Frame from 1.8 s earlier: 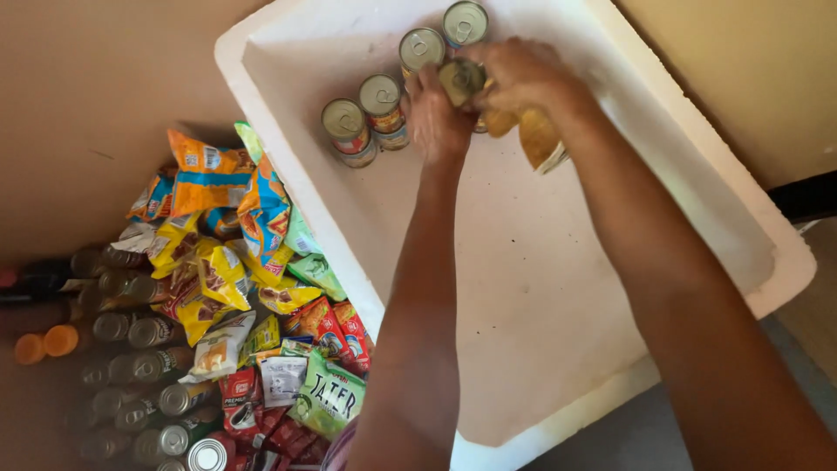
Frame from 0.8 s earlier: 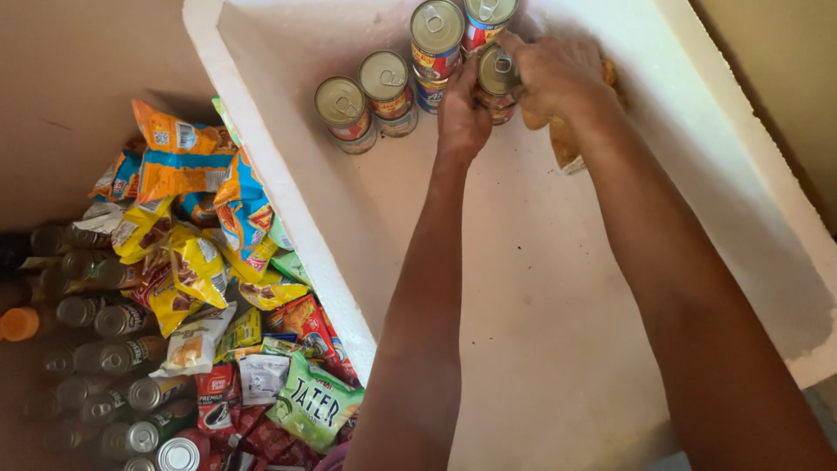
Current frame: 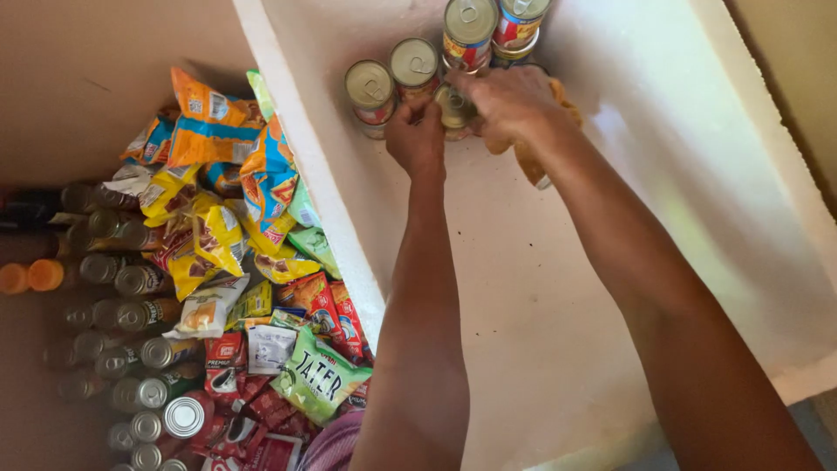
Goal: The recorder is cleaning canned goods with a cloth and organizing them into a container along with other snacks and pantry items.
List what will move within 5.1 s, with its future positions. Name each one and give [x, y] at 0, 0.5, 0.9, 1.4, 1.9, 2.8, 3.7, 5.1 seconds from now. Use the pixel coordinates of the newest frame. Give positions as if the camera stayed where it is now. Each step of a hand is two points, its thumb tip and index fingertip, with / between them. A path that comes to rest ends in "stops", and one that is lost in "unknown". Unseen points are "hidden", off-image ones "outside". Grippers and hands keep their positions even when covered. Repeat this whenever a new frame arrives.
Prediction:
orange cleaning cloth: [536, 141] [526, 140] [532, 130] [499, 83] [209, 201] outside outside outside
small pull-tab can with reddish label: [454, 109] [443, 124] [437, 117] [422, 177] hidden hidden hidden hidden
left hand: [436, 101]/[430, 95] [429, 129]/[427, 119] [440, 129]/[435, 119] [447, 12]/outside [14, 186]/outside outside outside outside
right hand: [479, 140]/[454, 73] [467, 139]/[433, 96] [461, 134]/[444, 100] outside [60, 114]/[77, 114] outside outside outside

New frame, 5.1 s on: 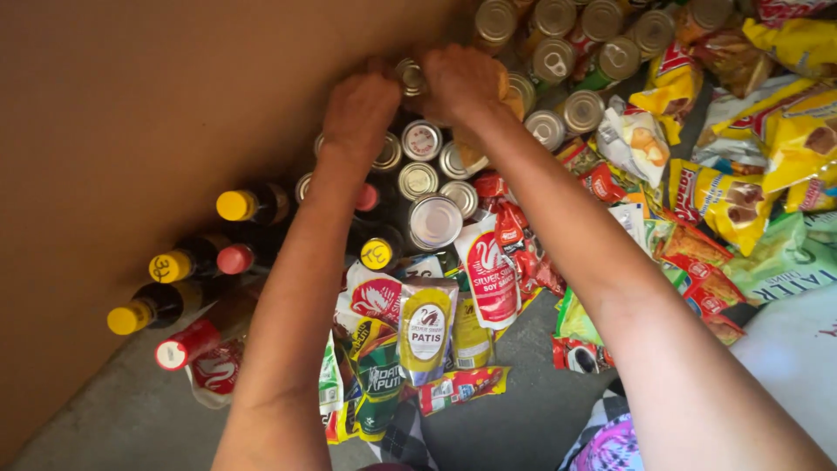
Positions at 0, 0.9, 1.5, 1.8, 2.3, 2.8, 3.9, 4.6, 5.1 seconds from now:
orange cleaning cloth: [484, 124] [650, 76] [614, 95] [600, 61] [544, 41] [626, 73] outside outside outside
pull-tab can with blue and red label: hidden [494, 94] [526, 70] [534, 41] [549, 41] [575, 42] outside outside outside
pull-tab can with green label: [411, 79] [439, 14] stops
left hand: [378, 95]/[381, 86] [472, 69]/[481, 63] [527, 101]/[517, 74] [537, 84]/[518, 11] outside [614, 46]/[610, 40] [632, 13]/outside [648, 43]/outside outside
right hand: [414, 105]/[418, 69] [626, 3]/outside [584, 29]/[594, 19] outside outside outside/[611, 6] outside outside outside

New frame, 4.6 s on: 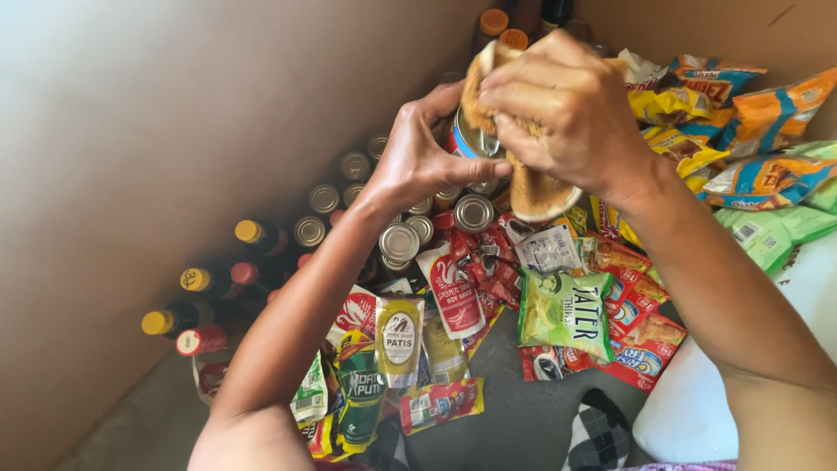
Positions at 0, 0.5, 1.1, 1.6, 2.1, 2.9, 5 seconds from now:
orange cleaning cloth: [523, 144] [523, 106] [573, 123] [625, 101] [577, 116] [541, 158] hidden
pull-tab can with blue and red label: [473, 136] [447, 78] [510, 81] [561, 131] [502, 97] [496, 115] outside
left hand: [506, 176]/[495, 89] [486, 108]/[439, 48] [534, 129]/[494, 36] [552, 208]/[562, 71] [509, 169]/[501, 54] [526, 144]/[480, 21] outside
right hand: [495, 123]/[490, 107] [526, 70]/[530, 81] [562, 11]/[519, 30] [564, 35]/[512, 65] [545, 55]/[517, 63] [514, 113]/[519, 119] unknown

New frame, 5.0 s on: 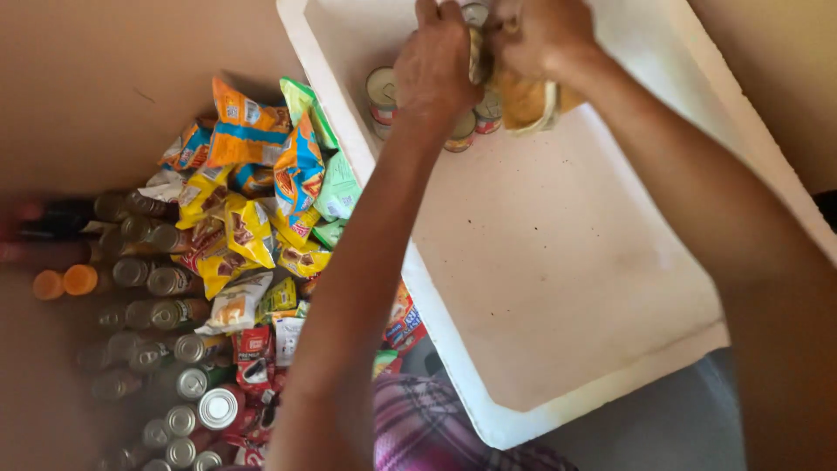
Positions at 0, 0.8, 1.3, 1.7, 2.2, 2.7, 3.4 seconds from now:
orange cleaning cloth: hidden [466, 145] [464, 150] [465, 150] [472, 145] [371, 160] [7, 214]
pull-tab can with blue and red label: [476, 55] [423, 112] [427, 116] [427, 119] hidden hidden hidden
left hand: [474, 81]/[450, 18] [428, 116]/[409, 93] [430, 125]/[411, 111] [418, 123]/[418, 122] [445, 99]/[418, 97] outside outside

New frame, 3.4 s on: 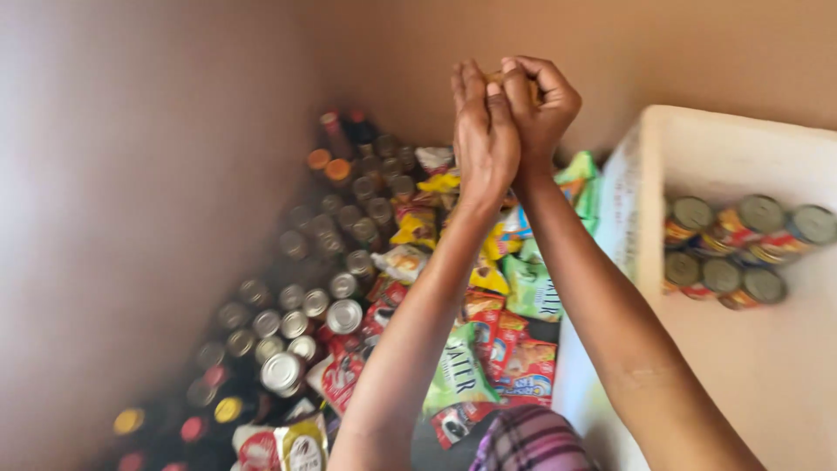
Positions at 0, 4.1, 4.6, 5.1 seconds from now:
orange cleaning cloth: [521, 89] [183, 275] [240, 271] [298, 258]
pull-tab can with green label: hidden [143, 261] [237, 260] [262, 257]
left hand: [492, 88]/[468, 61] [173, 276]/[132, 239] [263, 261]/[235, 241] [277, 286]/[268, 242]
right hand: [511, 63]/[507, 64] [142, 263]/[168, 257] [227, 248]/[218, 236] [283, 253]/[273, 248]

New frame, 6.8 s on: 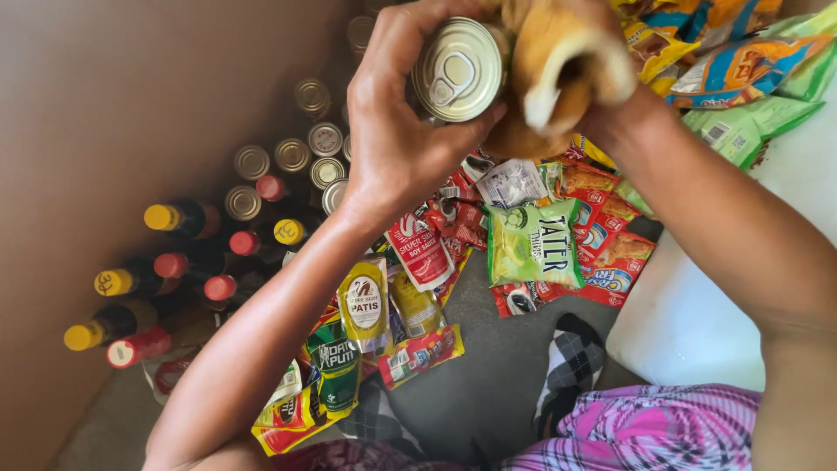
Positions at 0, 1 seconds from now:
orange cleaning cloth: [560, 72] [663, 130]
pull-tab can with green label: [459, 71] [610, 53]
left hand: [492, 104]/[460, 20] [607, 92]/outside
right hand: [532, 12]/[528, 22] [599, 108]/outside

